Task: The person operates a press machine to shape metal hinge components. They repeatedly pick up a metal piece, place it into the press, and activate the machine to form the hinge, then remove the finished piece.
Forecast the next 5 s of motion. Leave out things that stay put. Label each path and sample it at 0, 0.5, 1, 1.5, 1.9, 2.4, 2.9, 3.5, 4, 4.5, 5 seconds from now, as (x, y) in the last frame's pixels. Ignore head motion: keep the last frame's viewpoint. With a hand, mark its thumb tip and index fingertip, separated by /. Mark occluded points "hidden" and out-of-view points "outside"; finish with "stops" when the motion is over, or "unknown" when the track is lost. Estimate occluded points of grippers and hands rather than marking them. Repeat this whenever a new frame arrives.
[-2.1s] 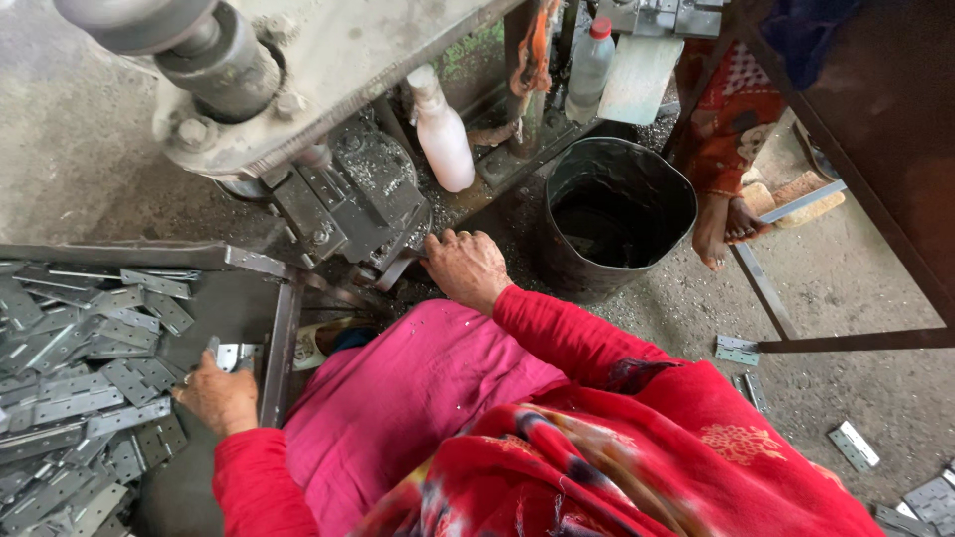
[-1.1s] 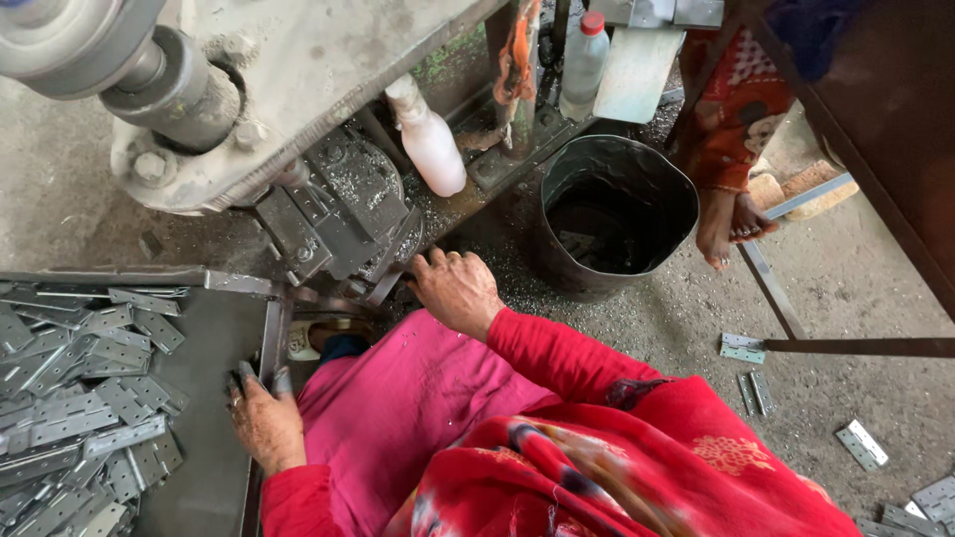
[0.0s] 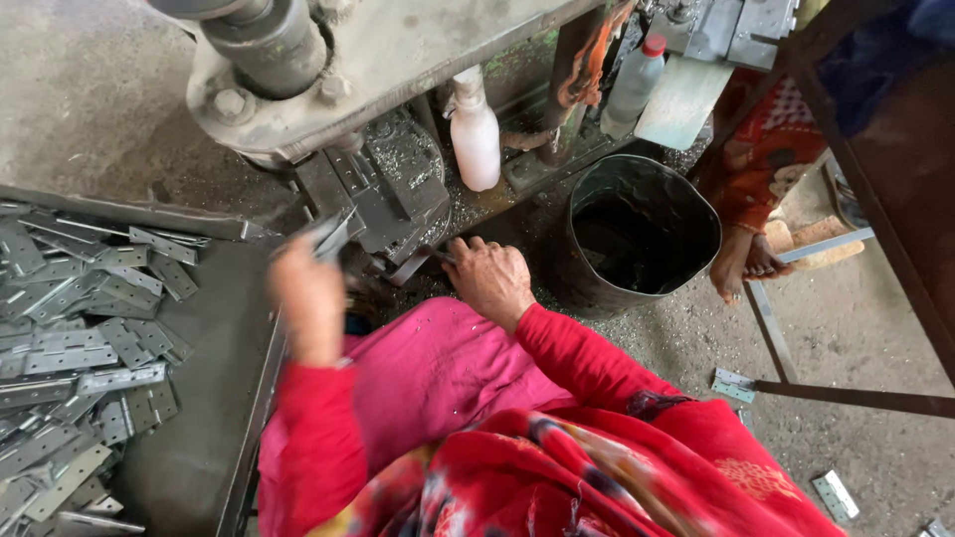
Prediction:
bent metal press lever: (439, 255) (438, 249) (438, 260) (447, 260) (470, 271) (459, 271) (453, 268) (454, 267) (453, 270) (447, 273) (461, 264)
steel hinge: (331, 236) (361, 187) (341, 203) (350, 186) (350, 187) (349, 190) (351, 188) (347, 188) (345, 190) (337, 199) (343, 192)
left hand: (320, 258)/(323, 234) (408, 234)/(381, 200) (387, 225)/(363, 205) (393, 218)/(365, 206) (390, 219)/(378, 210) (376, 218)/(364, 195) stops
right hand: (447, 266)/(461, 253) (448, 279)/(463, 247) (460, 269)/(467, 257) (464, 278)/(476, 263) (476, 290)/(489, 284) (467, 287)/(489, 281) (458, 283)/(485, 279) (464, 287)/(489, 277) (462, 287)/(489, 278) (453, 290)/(480, 275) (471, 285)/(500, 275)

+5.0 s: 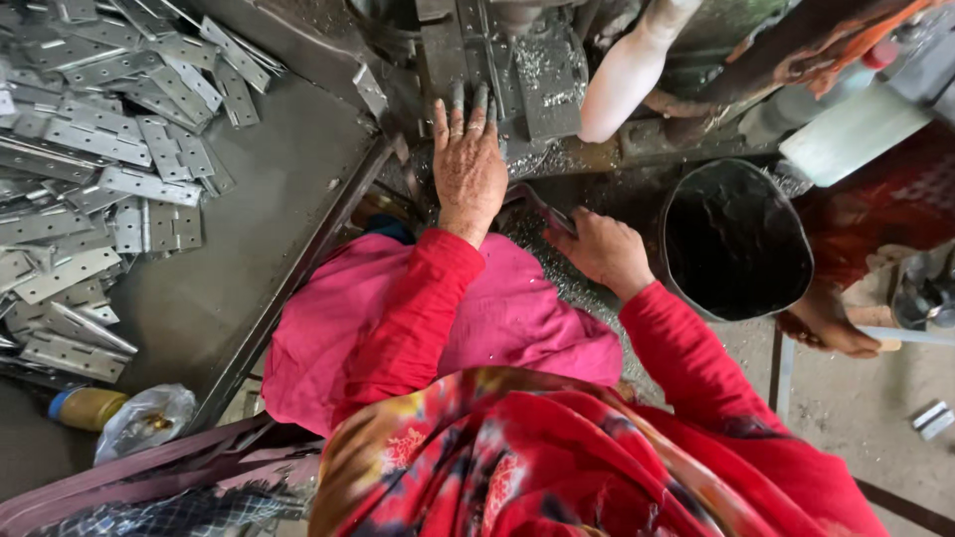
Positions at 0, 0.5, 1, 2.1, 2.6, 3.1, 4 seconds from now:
bent metal press lever: (549, 215) (550, 224) (558, 249) (571, 202) (569, 210) (560, 199) (554, 237)
steel hinge: (469, 85) (472, 74) (466, 56) (500, 86) hidden hidden (479, 86)
left hand: (499, 136)/(488, 98) (497, 124)/(485, 99) (489, 106)/(484, 83) (519, 132)/(516, 78) (518, 156)/(493, 139) (524, 152)/(508, 136) (497, 138)/(484, 115)
right hand: (554, 242)/(585, 241) (561, 246)/(591, 250) (559, 265)/(580, 265) (577, 206)/(594, 201) (569, 226)/(592, 209) (560, 228)/(595, 214) (557, 257)/(581, 261)

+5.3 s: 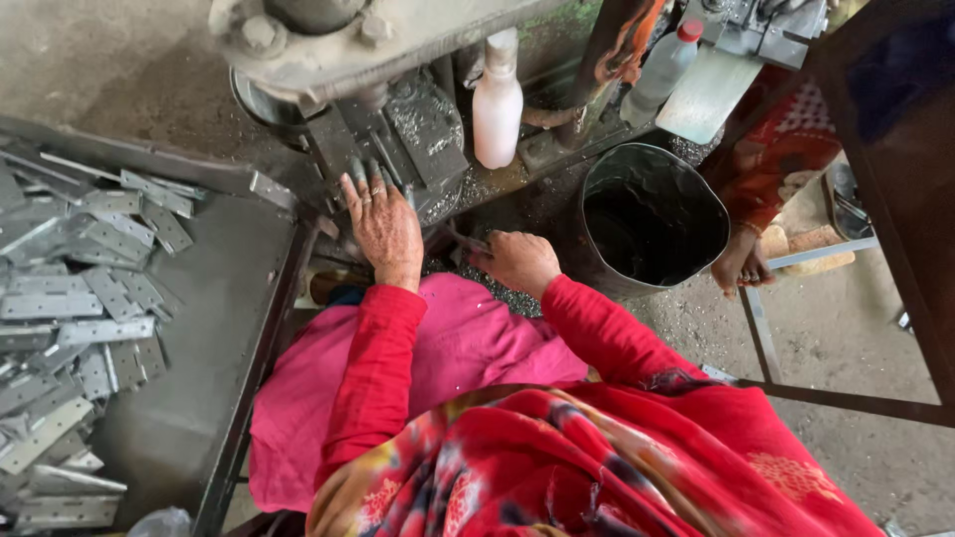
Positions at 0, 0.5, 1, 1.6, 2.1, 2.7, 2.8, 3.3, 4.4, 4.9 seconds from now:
bent metal press lever: (467, 243) (465, 236) (466, 236) (465, 235) (463, 247) (465, 250) (473, 255) (477, 261) (476, 268) (455, 257)
steel hinge: (364, 160) (367, 157) (368, 158) (367, 162) (362, 175) (358, 179) (358, 174) (360, 156) (367, 172) (360, 170)
left hand: (403, 194)/(379, 173) (401, 193)/(384, 175) (399, 192)/(387, 179) (402, 191)/(387, 173) (396, 198)/(382, 186) (392, 204)/(380, 193) (381, 197)/(378, 180) (390, 192)/(376, 173) (406, 198)/(375, 186) (401, 203)/(371, 192)
right hand: (476, 267)/(503, 265) (469, 255)/(496, 252) (474, 256)/(500, 251) (466, 245)/(489, 236) (463, 258)/(483, 243) (474, 271)/(496, 262) (488, 281)/(505, 277) (484, 286)/(504, 282) (477, 282)/(497, 271) (465, 277)/(483, 276)

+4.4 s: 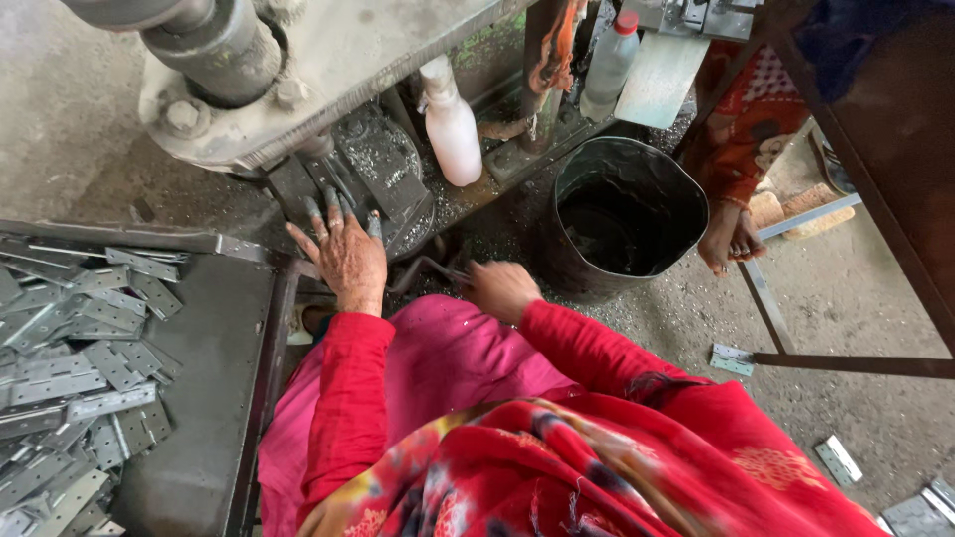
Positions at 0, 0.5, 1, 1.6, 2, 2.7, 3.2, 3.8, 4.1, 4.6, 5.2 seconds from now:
bent metal press lever: (451, 274) (429, 266) (428, 261) (439, 261) (439, 261) (441, 261) (436, 258) (461, 277) (439, 258) (439, 262) (388, 255)
steel hinge: (328, 194) (321, 193) (313, 192) (327, 198) (302, 184) (314, 189) (323, 193) (317, 181) hidden hidden hidden
left hand: (370, 214)/(338, 206) (366, 220)/(335, 213) (354, 225)/(338, 209) (368, 228)/(345, 200) (357, 207)/(319, 192) (361, 215)/(337, 201) (368, 223)/(346, 204) (367, 201)/(339, 187) (354, 206)/(340, 189) (314, 218)/(306, 208) (154, 300)/(86, 320)
right hand: (454, 288)/(473, 274) (441, 285)/(460, 281) (431, 282)/(460, 264) (438, 281)/(468, 266) (448, 281)/(469, 269) (450, 280)/(471, 274) (437, 277)/(470, 259) (462, 294)/(486, 285) (448, 278)/(479, 266) (448, 280)/(463, 264) (399, 254)/(411, 250)

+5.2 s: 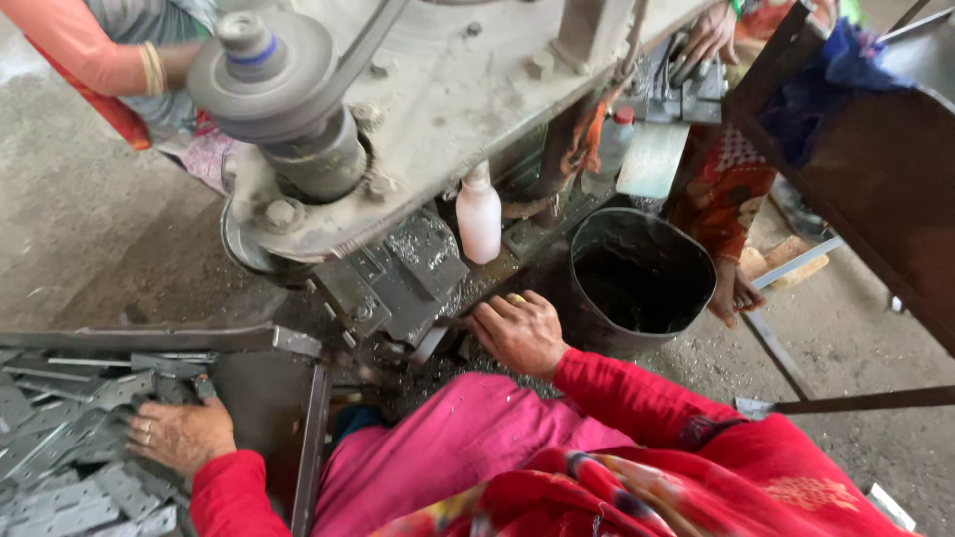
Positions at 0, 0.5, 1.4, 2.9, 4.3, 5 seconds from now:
bent metal press lever: (460, 324) (438, 321) (454, 327) (487, 310) (500, 320) (493, 322)
steel hinge: hidden hidden hidden (251, 496) (390, 281) (377, 271)
left hand: (199, 386)/(132, 413) (182, 391)/(97, 410) (227, 415)/(189, 427) (217, 481)/(179, 496) (425, 292)/(412, 290) (422, 287)/(410, 289)
right hand: (470, 322)/(483, 317) (460, 313)/(468, 310) (473, 312)/(485, 313) (502, 321)/(510, 313) (520, 337)/(539, 323) (499, 337)/(529, 322)

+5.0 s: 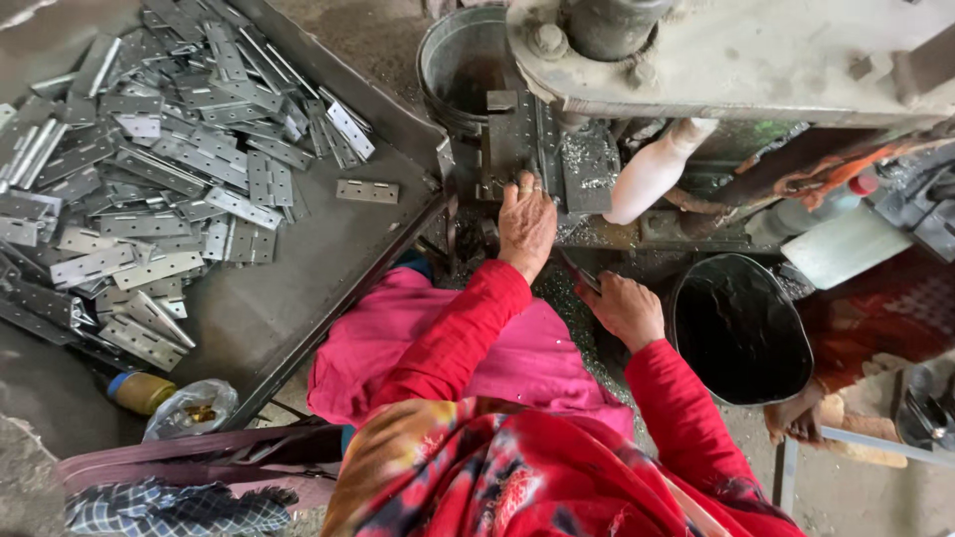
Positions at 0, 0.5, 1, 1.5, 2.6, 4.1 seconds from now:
bent metal press lever: (579, 274) (578, 278) (559, 237) stops
left hand: (547, 206)/(536, 201) (522, 210)/(517, 190) (351, 200)/(354, 188) (352, 209)/(360, 211) (342, 211)/(360, 212) (339, 202)/(354, 209)
right hand: (576, 288)/(606, 296) (577, 288)/(598, 278) (578, 219)/(585, 228) (600, 227)/(607, 232) (594, 223)/(599, 226) (598, 227)/(599, 228)

